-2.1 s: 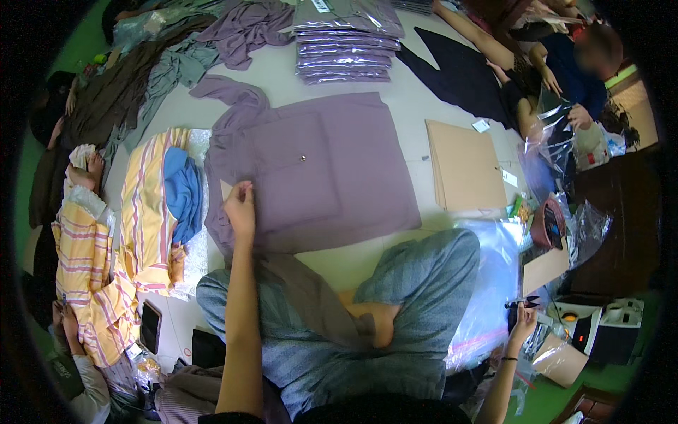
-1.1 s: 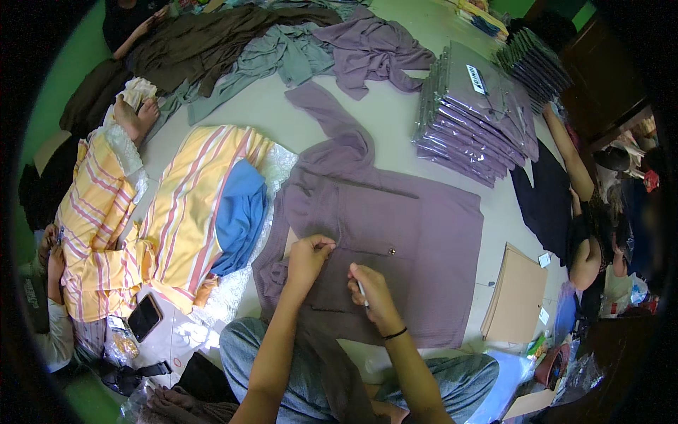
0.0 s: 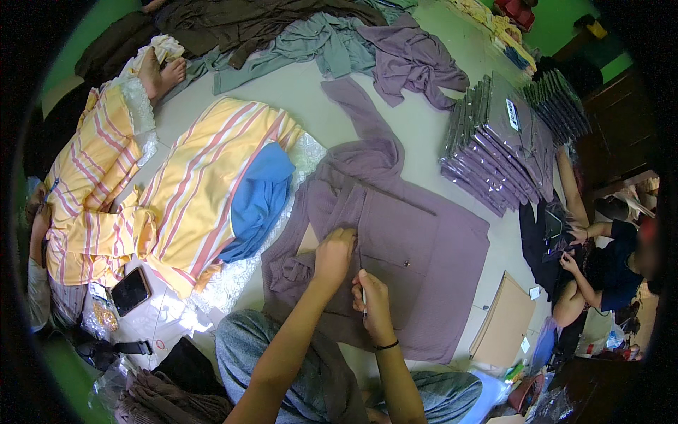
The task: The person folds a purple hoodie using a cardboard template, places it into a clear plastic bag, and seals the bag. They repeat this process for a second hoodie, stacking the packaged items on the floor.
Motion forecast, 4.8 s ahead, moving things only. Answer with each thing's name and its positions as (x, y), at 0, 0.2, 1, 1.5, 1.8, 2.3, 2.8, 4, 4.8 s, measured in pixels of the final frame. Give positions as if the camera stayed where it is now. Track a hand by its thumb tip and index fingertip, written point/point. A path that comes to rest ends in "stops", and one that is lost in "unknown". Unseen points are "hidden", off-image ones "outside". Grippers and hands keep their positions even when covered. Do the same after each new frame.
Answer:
black thread snips: (362, 284) (364, 271) (395, 268) (369, 276) (369, 274) (373, 276) (362, 267) outside (453, 421)
left hand: (352, 240)/(352, 230) (348, 235)/(348, 229) (363, 246)/(363, 243) (350, 241)/(349, 237) (351, 241)/(348, 238) (348, 243)/(347, 242) (348, 242)/(347, 241) outside/(459, 421) (367, 407)/(382, 388)
right hand: (364, 271)/(355, 283) (367, 262)/(356, 275) (387, 267)/(383, 275) (364, 278)/(372, 278) (364, 275)/(372, 274) (367, 276)/(374, 276) (359, 273)/(368, 275) outside (447, 417)/(446, 421)

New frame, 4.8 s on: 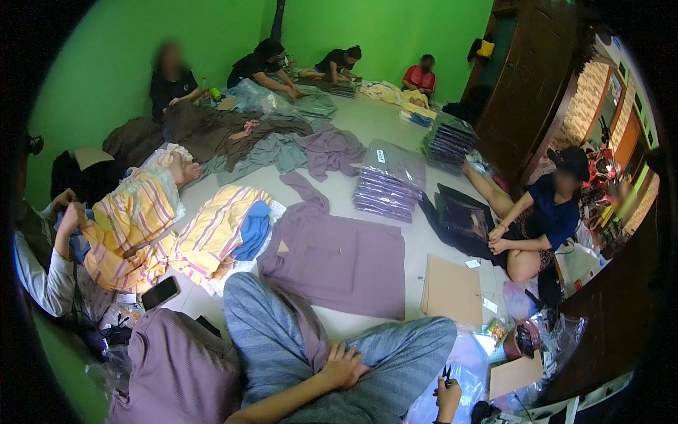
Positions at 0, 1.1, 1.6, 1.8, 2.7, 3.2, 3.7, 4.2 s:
folded purple buttoned top: (320, 252) (320, 252) (320, 252) (320, 252) (320, 252) (325, 260) (339, 248) (358, 275)
black thread snips: (447, 378) (433, 402) stops
left hand: (352, 374)/(357, 351) (355, 327)/(364, 317) (357, 361)/(366, 349) (330, 301)/(330, 300) (308, 286)/(307, 288) (310, 245)/(309, 233) (310, 235)/(308, 227) (347, 309)/(348, 300)
right hand: (440, 379)/(443, 386) (440, 391)/(450, 390) (439, 339)/(443, 332) (394, 319)/(395, 313) (305, 289)/(294, 293) (300, 291)/(294, 295) (337, 290)/(330, 294) (357, 292)/(350, 296)

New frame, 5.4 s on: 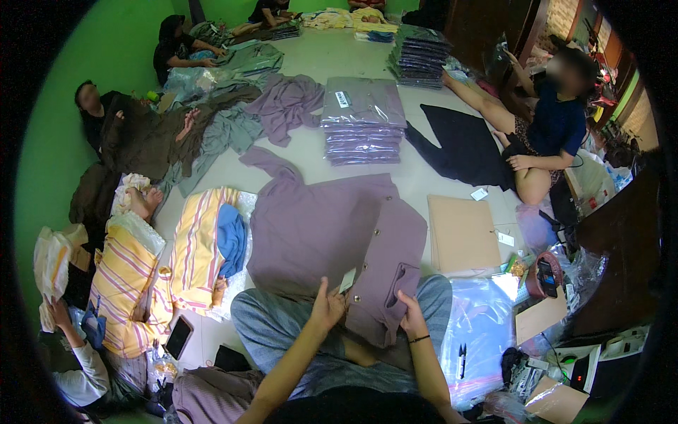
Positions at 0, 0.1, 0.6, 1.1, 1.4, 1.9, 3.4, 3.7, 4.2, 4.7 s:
folded purple buttoned top: (386, 273) (395, 280) (385, 284) (395, 263) (376, 256) (372, 265) (385, 261) (388, 277) (399, 279) (377, 284)
clear plastic bag: hidden hidden hidden hidden (469, 327) (470, 331) (508, 250) (361, 211) (312, 237) (313, 232)
left hand: (326, 278)/(347, 282) (344, 279)/(353, 277) (354, 289)/(371, 288) (379, 254)/(369, 237) (450, 292)/(451, 289) (452, 293)/(451, 285) (455, 241)/(456, 241) (301, 208)/(296, 212) (307, 235)/(301, 220) (342, 232)/(334, 212)
right hand: (400, 291)/(395, 283) (406, 301)/(403, 290) (399, 302)/(393, 289) (401, 282)/(396, 271) (375, 295)/(374, 281) (369, 292)/(383, 294) (394, 290)/(392, 284) (399, 289)/(398, 280) (413, 294)/(413, 287) (395, 303)/(394, 299)

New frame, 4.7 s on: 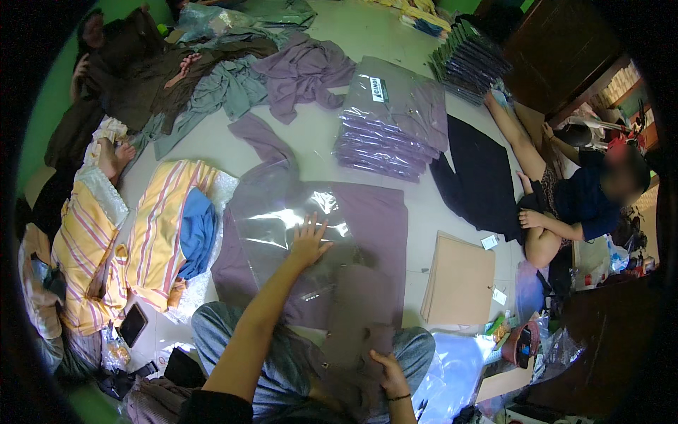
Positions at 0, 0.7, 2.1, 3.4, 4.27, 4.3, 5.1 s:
folded purple buttoned top: (358, 331) (344, 335) (350, 315) (349, 265) (363, 265) (361, 265) (349, 271)
clear plastic bag: (297, 238) (297, 245) (361, 273) (357, 260) (361, 262) (359, 262) (349, 269)
left hand: (330, 246)/(327, 220) (306, 283)/(303, 278) (328, 332)/(321, 289) (330, 282)/(335, 281) (338, 282)/(343, 280) (337, 283)/(342, 281) (323, 286)/(325, 287)
right hand: (371, 352)/(371, 342) (358, 347)/(360, 334) (367, 328)/(376, 309) (360, 296)/(372, 267) (357, 294)/(359, 274) (354, 296)/(356, 276) (325, 317)/(324, 301)

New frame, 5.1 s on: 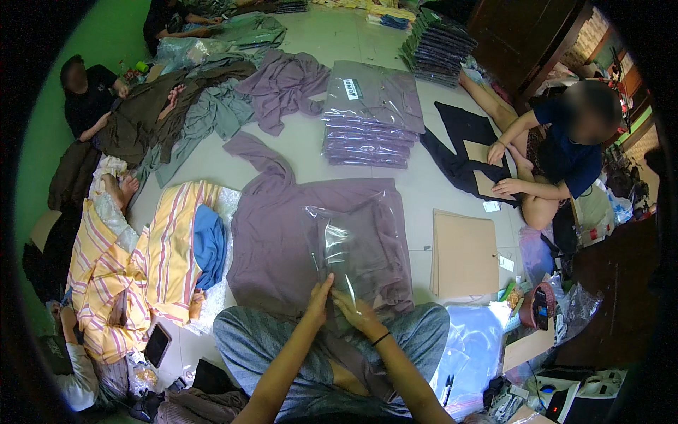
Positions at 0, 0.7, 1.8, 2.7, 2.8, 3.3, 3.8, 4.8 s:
folded purple buttoned top: (355, 260) (358, 259) (354, 249) (345, 239) (345, 241) (345, 237) (355, 258) (342, 241)
clear plastic bag: (355, 258) (356, 259) (354, 249) (345, 245) (345, 247) (345, 243) (355, 251) (342, 244)
left hand: (332, 277)/(335, 279) (324, 255)/(319, 255) (305, 231)/(306, 231) (303, 271)/(299, 265) (299, 270)/(295, 263) (299, 287)/(301, 288) (241, 180)/(254, 171) (334, 294)/(336, 284)
right hand: (339, 306)/(336, 292) (396, 261)/(405, 257) (398, 263)/(395, 259) (386, 278)/(393, 274) (386, 278)/(393, 276) (389, 290)/(387, 289) (481, 214)/(474, 202) (357, 310)/(358, 298)

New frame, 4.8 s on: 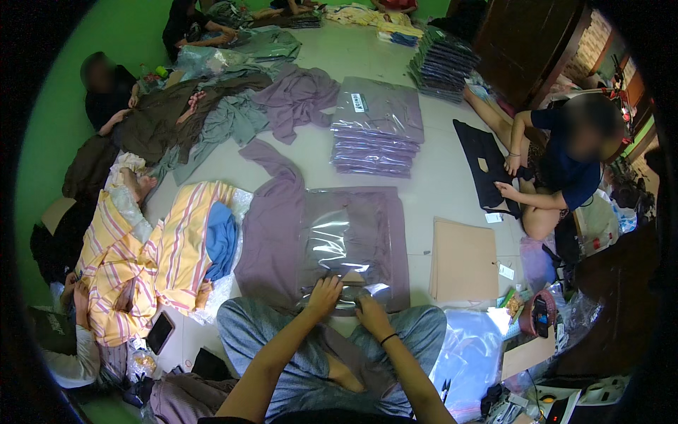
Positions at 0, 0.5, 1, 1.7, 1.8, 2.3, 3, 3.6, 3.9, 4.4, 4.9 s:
left hand: (336, 295)/(338, 284) (340, 302)/(336, 299) (353, 315)/(349, 295) (352, 318)/(349, 301) (353, 317)/(350, 299) (352, 322)/(349, 304) (351, 318)/(347, 303) (360, 336)/(352, 312) (346, 313)/(335, 297) (345, 310)/(329, 287) (345, 294)/(350, 283)
right hand: (357, 310)/(359, 299) (344, 285)/(343, 268) (348, 279)/(347, 264) (345, 251)/(347, 241) (344, 259)/(345, 249) (328, 274)/(338, 254) (346, 304)/(349, 290) (337, 291)/(343, 275) (351, 300)/(365, 280) (361, 304)/(375, 286) (371, 290)/(370, 281)

